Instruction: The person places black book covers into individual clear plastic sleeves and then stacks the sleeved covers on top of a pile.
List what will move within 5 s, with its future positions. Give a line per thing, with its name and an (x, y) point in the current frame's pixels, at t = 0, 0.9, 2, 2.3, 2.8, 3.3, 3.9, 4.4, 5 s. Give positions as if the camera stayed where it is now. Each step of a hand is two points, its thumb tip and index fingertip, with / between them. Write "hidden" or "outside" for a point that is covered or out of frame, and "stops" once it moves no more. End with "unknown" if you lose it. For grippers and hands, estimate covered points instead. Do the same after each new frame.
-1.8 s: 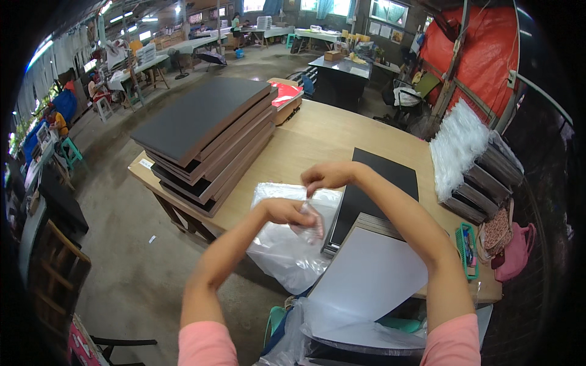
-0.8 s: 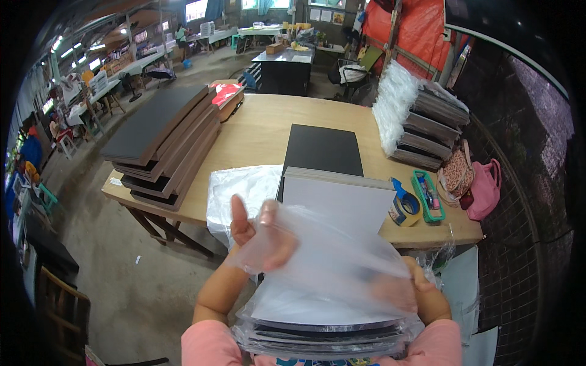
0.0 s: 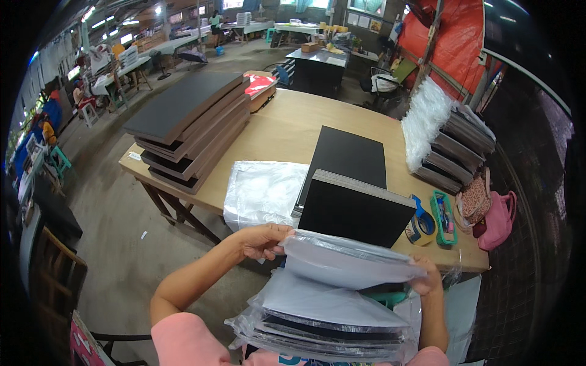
clear plastic sleeve: (353, 260) (320, 311) (320, 311) hidden hidden hidden hidden hidden hidden
clear plastic sleeve: (266, 194) (266, 194) (290, 264) (326, 261) (341, 270) (363, 228) (340, 287) (337, 302) (331, 305)
black book cover with white back: (348, 267) (328, 304) hidden hidden hidden hidden hidden hidden hidden
black book cover with white back: (353, 215) (353, 215) (353, 215) (353, 215) (353, 215) (347, 245) (340, 293) (338, 306) hidden
left hand: (291, 234)/(295, 239) (241, 175)/(236, 166) (236, 264)/(255, 276) (279, 231)/(304, 245) (257, 216)/(305, 235) (305, 215)/(317, 200) (278, 262)/(280, 265) (269, 232)/(266, 226) (250, 169)/(251, 164)
right hand: (415, 263)/(410, 265) (372, 286)/(375, 286) (370, 277)/(353, 282) (416, 294)/(406, 307) (417, 300)/(412, 307) (422, 226)/(424, 220) (376, 292)/(372, 287) (356, 293)/(356, 295) (399, 232)/(408, 228)

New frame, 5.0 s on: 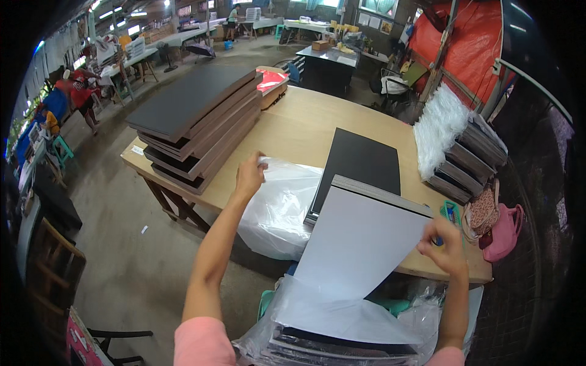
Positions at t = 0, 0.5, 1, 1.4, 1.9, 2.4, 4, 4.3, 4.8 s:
clear plastic sleeve: (279, 206) (285, 185) (272, 184) (250, 214) (295, 313) (387, 274) (344, 314) (344, 314) hidden
clear plastic sleeve: hidden hidden hidden hidden hidden (285, 204) (277, 213) (278, 216) (316, 289)
left hand: (264, 170)/(265, 164) (269, 157)/(262, 166) (288, 159)/(280, 150) (274, 204)/(287, 217) (238, 208)/(267, 216) (314, 252)/(337, 236) (255, 196)/(254, 193) (239, 183)/(253, 195) (241, 273)/(267, 275)
right hand: (420, 247)/(428, 243) (294, 151)/(298, 145) (309, 139)/(307, 137) (296, 214)/(295, 212) (424, 269)/(409, 271) (436, 270)/(435, 253) (320, 239)/(319, 221) (277, 183)/(280, 181) (409, 316)/(398, 324)

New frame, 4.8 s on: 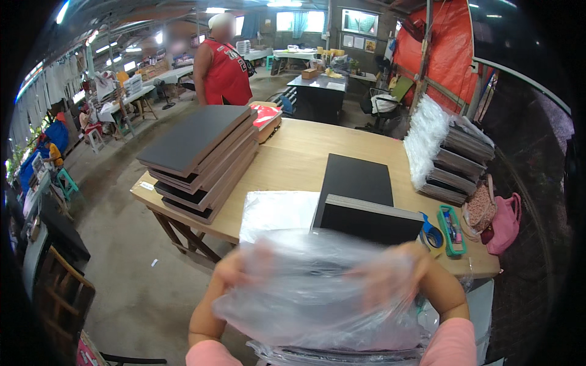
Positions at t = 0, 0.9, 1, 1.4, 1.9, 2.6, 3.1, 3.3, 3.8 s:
clear plastic sleeve: (316, 288) (373, 251) (372, 244) (368, 269) (361, 285) (356, 293) (356, 323) (350, 323) (354, 317)
black book cover with white back: (368, 229) (368, 229) (377, 253) (364, 283) (348, 303) (350, 307) (354, 332) stops
left hand: (252, 283)/(275, 285) (314, 244)/(333, 217) (316, 236)/(334, 207) (321, 257)/(318, 258) (300, 254)/(308, 258) (303, 259)/(309, 254) (300, 289)/(300, 291) (302, 287)/(301, 288) (300, 287)/(294, 285)
right hand: (405, 306)/(396, 315) (426, 243)/(426, 228) (422, 241)/(423, 223) (423, 270)/(418, 260) (434, 279)/(425, 266) (415, 307)/(406, 306) (380, 313)/(382, 310) stops

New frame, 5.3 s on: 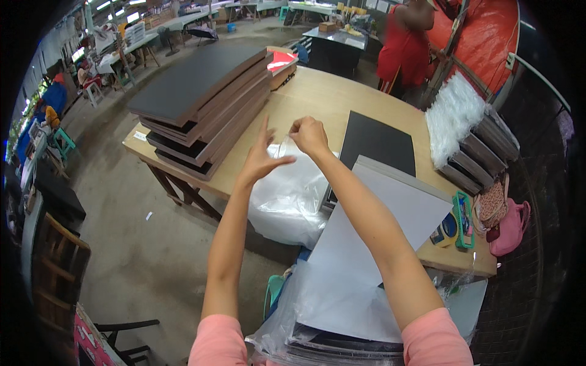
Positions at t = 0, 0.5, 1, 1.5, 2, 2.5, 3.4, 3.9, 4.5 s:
clear plastic sleeve: (288, 192) (288, 204) (385, 269) (457, 280) (438, 295) (439, 249) (351, 309) stops
clear plastic sleeve: hidden hidden (318, 186) (318, 186) (318, 186) (318, 186) (318, 186) (292, 208) (312, 206)
black book cover with white back: (371, 233) (371, 233) (371, 233) (371, 233) (371, 233) (389, 259) (350, 312) stops
left hand: (278, 144)/(261, 120) (285, 178)/(289, 191) (284, 234)/(319, 232) (345, 224)/(360, 239) (305, 219)/(332, 249) (344, 217)/(354, 207) (267, 234)/(258, 225) (277, 176)/(272, 175) (275, 175)/(267, 175)
right hand: (294, 131)/(291, 131) (284, 151)/(283, 151) (426, 284)/(408, 284) (474, 255)/(459, 270) (452, 298)/(437, 295) (452, 239)/(451, 232) (383, 288)/(383, 292) stops

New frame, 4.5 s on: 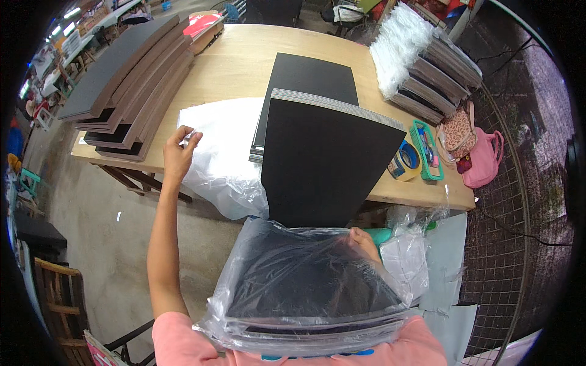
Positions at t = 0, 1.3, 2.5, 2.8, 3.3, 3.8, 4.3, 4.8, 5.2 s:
clear plastic sleeve: (224, 156) (209, 150) (311, 234) (344, 163) (339, 200) (331, 216) (307, 254) (317, 260) (317, 260)
clear plastic sleeve: hidden hidden (205, 137) (205, 137) (205, 137) (205, 137) (205, 137) (205, 137) (203, 159)
black book cover with white back: (325, 163) (325, 163) (325, 163) (325, 183) (327, 212) (331, 216) (312, 263) hidden hidden
left hand: (201, 135)/(194, 138) (205, 100)/(196, 92) (183, 167)/(215, 205) (274, 144)/(267, 123) (259, 188)/(256, 197) (248, 205)/(254, 210) (247, 221)/(250, 226) (197, 156)/(196, 149) (183, 107)/(180, 110)
right hand: (348, 235)/(346, 236) (220, 77)/(218, 75) (413, 247)/(396, 256) (406, 173)/(403, 163) (423, 198)/(422, 181) (377, 228)/(369, 218) (345, 240)/(344, 243) (342, 237)/(343, 238) (324, 197)/(325, 185)

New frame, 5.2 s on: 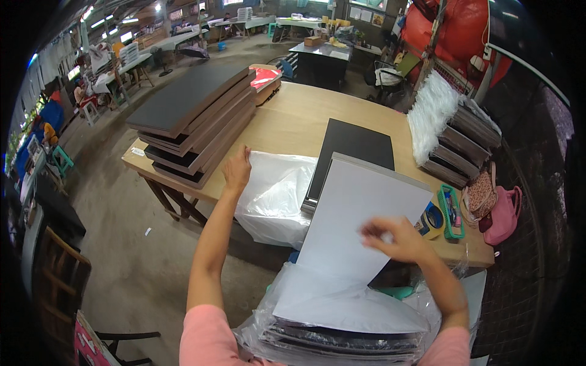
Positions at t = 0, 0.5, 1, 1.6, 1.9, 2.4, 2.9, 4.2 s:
clear plastic sleeve: (275, 197) (259, 189) (266, 183) (256, 206) (324, 238) (351, 246) (381, 211) (331, 300)
black book cover with white back: (359, 224) (359, 224) (359, 224) (359, 224) (359, 224) (359, 224) (365, 231) (331, 304)
left hand: (248, 151)/(245, 152) (245, 146)/(238, 150) (263, 149)/(255, 146) (241, 213)/(255, 215) (263, 257)/(282, 238) (277, 200)/(291, 234) (315, 196)/(330, 176) (249, 176)/(251, 165)
right hand: (362, 242)/(363, 234) (269, 149)/(270, 146) (277, 136)/(274, 136) (260, 209)/(260, 214) (384, 250)/(368, 259) (422, 286)/(406, 292) (436, 211)/(436, 202) (384, 276)/(388, 274)

